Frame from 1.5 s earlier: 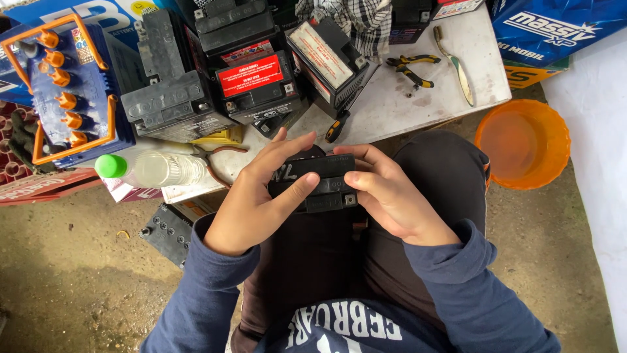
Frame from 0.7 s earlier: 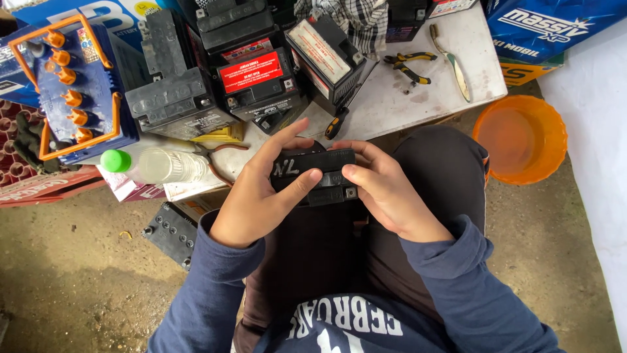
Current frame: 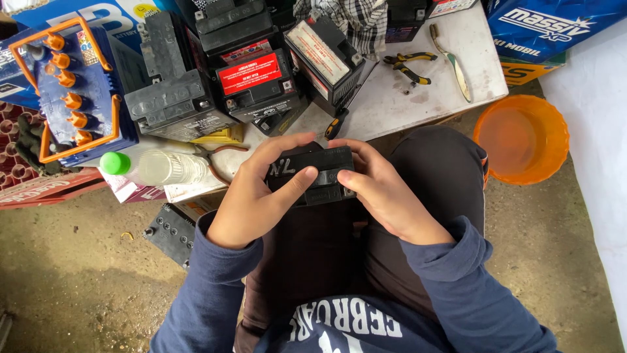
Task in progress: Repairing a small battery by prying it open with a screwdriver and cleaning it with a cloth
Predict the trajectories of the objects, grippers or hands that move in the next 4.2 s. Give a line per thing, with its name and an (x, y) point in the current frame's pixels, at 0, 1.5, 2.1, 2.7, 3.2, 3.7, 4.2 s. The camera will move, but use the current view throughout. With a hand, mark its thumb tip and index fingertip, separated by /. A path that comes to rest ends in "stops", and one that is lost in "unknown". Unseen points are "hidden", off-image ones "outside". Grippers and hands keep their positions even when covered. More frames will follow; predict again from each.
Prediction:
black battery cell cap strip: (321, 177) (316, 171) (311, 171) (306, 178) (319, 166) (325, 170) (325, 166)
left hand: (309, 176)/(311, 137) (309, 204)/(297, 140) (306, 205)/(298, 155) (311, 208)/(296, 133) (311, 209)/(293, 130) (317, 206)/(316, 171) (315, 204)/(312, 160)
right hand: (344, 178)/(329, 146) (332, 184)/(328, 152) (324, 184)/(320, 162) (325, 187)/(317, 174) (330, 176)/(317, 159) (338, 182)/(322, 162) (343, 179)/(331, 165)

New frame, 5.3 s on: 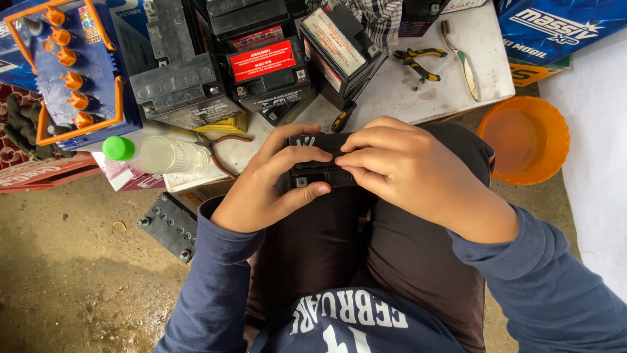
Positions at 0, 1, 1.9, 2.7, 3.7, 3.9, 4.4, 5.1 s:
right hand: (350, 170)/(346, 164) (354, 172)/(342, 163) (351, 173)/(335, 162) (342, 181)/(324, 163) (368, 149)/(348, 127) (361, 169)/(356, 118) (358, 174)/(352, 153) (368, 168)/(350, 135)

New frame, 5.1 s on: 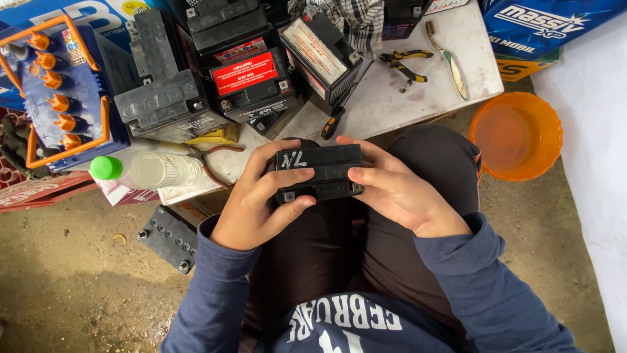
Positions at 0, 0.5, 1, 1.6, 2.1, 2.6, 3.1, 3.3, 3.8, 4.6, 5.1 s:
small black battery marked 7N: (319, 174) (315, 178) (315, 180) (320, 182) (317, 181) (319, 182) (318, 186) (321, 184) (330, 185) (323, 186) (322, 181)
black battery cell cap strip: (321, 173) (317, 180) (316, 184) (319, 187) (319, 185) (316, 186) (318, 191) (321, 188) (317, 193) (321, 193) (318, 185)
left hand: (314, 205)/(309, 174) (293, 183)/(294, 147) (291, 189)/(294, 159) (297, 188)/(298, 159) (311, 184)/(308, 154) (292, 185)/(295, 152) (292, 187)/(296, 162) (296, 186)/(300, 160) (306, 190)/(311, 163) (310, 191)/(303, 164) (293, 188)/(301, 157)
right hand: (356, 177)/(337, 144) (350, 184)/(334, 147) (347, 179)/(333, 149) (337, 187)/(327, 148) (323, 186)/(326, 150) (326, 183)/(326, 148) (342, 186)/(332, 149) (340, 187)/(333, 143) (322, 195)/(329, 153) (326, 196)/(330, 151) (331, 187)/(337, 137)

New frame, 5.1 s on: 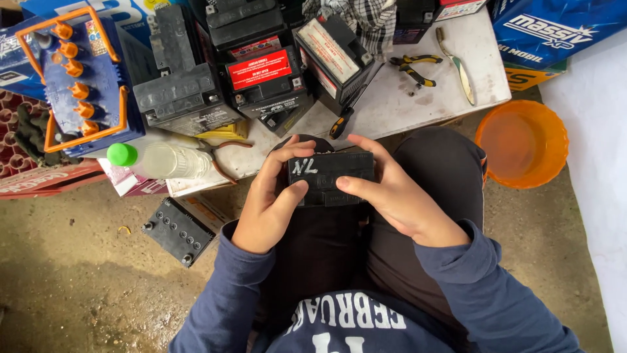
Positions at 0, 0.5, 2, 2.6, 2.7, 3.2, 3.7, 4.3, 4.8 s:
small black battery marked 7N: (331, 178) (329, 177) (339, 172) (324, 162) (327, 161) (322, 157) (322, 157) (320, 156) (297, 157)
black battery cell cap strip: (327, 182) (328, 180) (339, 174) (324, 161) (327, 160) (322, 156) (322, 156) (320, 155) (295, 155)
left hand: (303, 184)/(312, 153) (297, 177)/(309, 148) (345, 212)/(316, 138) (335, 195)/(294, 136) (336, 195)/(295, 137) (339, 189)/(289, 136) (340, 189)/(290, 137) (337, 187)/(285, 135) (317, 192)/(256, 144)
right hand: (339, 184)/(346, 136) (349, 173)/(345, 139) (365, 164)/(359, 134) (476, 89)/(467, 83) (438, 92)/(443, 78) (410, 102)/(409, 94) (360, 94)/(365, 89) (375, 79)/(377, 72) (418, 104)/(418, 92)

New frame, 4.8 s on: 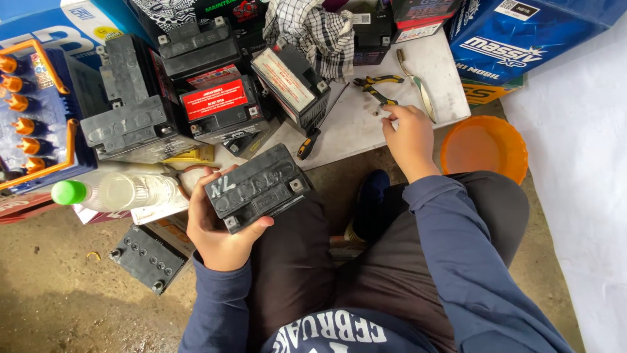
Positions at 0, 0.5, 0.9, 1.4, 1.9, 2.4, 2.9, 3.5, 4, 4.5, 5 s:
small black battery marked 7N: (258, 188) (262, 191) (269, 189) stops
black battery cell cap strip: (256, 186) (262, 190) (268, 188) (269, 192) (253, 197) (257, 196) (274, 188) stops
small metal terminal bolt: (376, 113) hidden hidden hidden hidden hidden (258, 231) hidden hidden hidden hidden
left hand: (279, 223)/(216, 177) (285, 222)/(220, 178) (291, 218)/(222, 172) (284, 210)/(228, 187) (280, 208)/(225, 189) (286, 211)/(227, 186) (295, 217)/(229, 184) (286, 211)/(231, 185) stops
right hand: (385, 124)/(384, 112) (378, 117)/(377, 113) (375, 118)/(374, 115) (272, 234)/(262, 225) (250, 228)/(239, 223) (265, 225)/(248, 215) (287, 221)/(280, 180) (271, 237)/(253, 224) (271, 242)/(257, 223) (268, 236)/(255, 227) (260, 226)/(247, 235)

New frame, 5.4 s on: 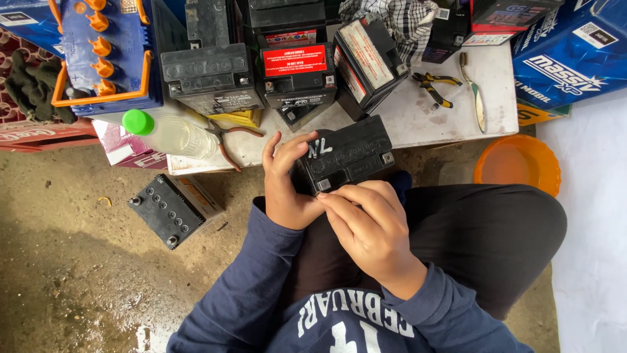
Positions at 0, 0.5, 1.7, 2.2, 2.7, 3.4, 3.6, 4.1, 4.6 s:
left hand: (351, 186)/(310, 145) (334, 183)/(300, 173) (343, 190)/(317, 187) (356, 190)/(320, 184) (327, 196)/(321, 187) (320, 201)/(316, 190) (321, 200)/(317, 189) (317, 198)/(315, 187) (320, 206)/(316, 189)
right hand: (329, 188)/(323, 192) (332, 199)/(330, 192) (335, 198)/(344, 182) (406, 141)/(422, 135) (389, 127)/(415, 113) (386, 136)/(417, 117) stops

